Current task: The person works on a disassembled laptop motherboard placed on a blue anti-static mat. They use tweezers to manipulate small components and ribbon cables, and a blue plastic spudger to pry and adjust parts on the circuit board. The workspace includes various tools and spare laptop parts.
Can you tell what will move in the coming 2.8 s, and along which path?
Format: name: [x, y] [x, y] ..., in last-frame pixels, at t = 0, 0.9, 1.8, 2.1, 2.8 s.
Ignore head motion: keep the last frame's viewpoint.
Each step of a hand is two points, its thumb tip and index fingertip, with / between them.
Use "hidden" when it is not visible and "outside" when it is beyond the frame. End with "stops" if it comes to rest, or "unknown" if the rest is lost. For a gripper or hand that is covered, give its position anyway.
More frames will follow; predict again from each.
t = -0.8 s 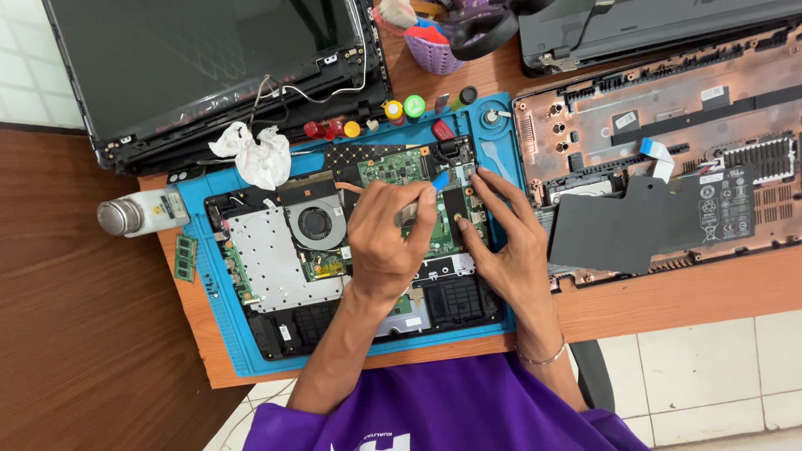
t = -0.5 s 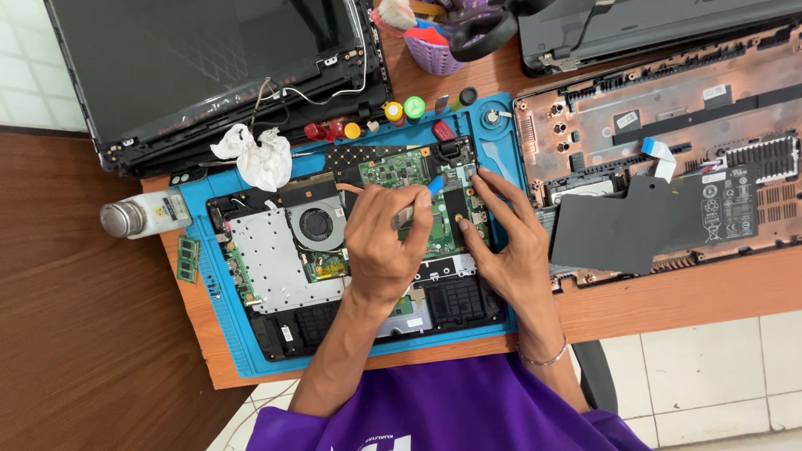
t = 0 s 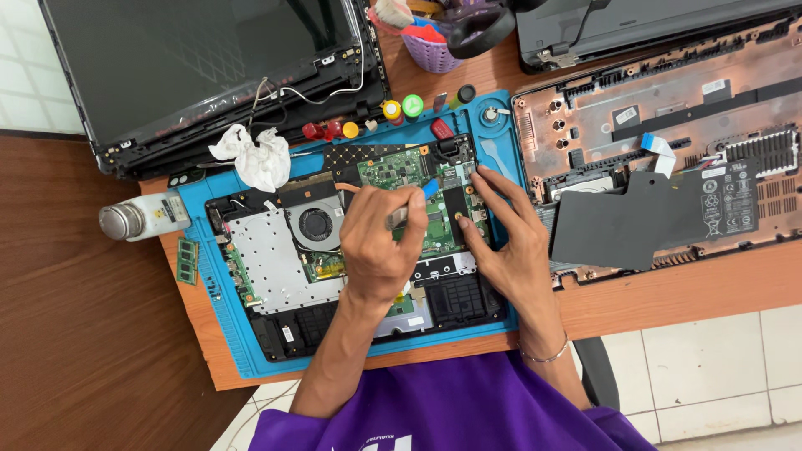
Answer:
blue-tipped plastic spudger: [422, 197] [425, 211] [441, 204] [439, 216] [438, 218]
left hand: [416, 194]/[411, 199] [429, 207]/[421, 210] [450, 214]/[441, 209] [446, 221]/[438, 216] [445, 220]/[437, 219]
right hand: [462, 220]/[475, 174] [465, 221]/[475, 175] [474, 232]/[487, 186] stops

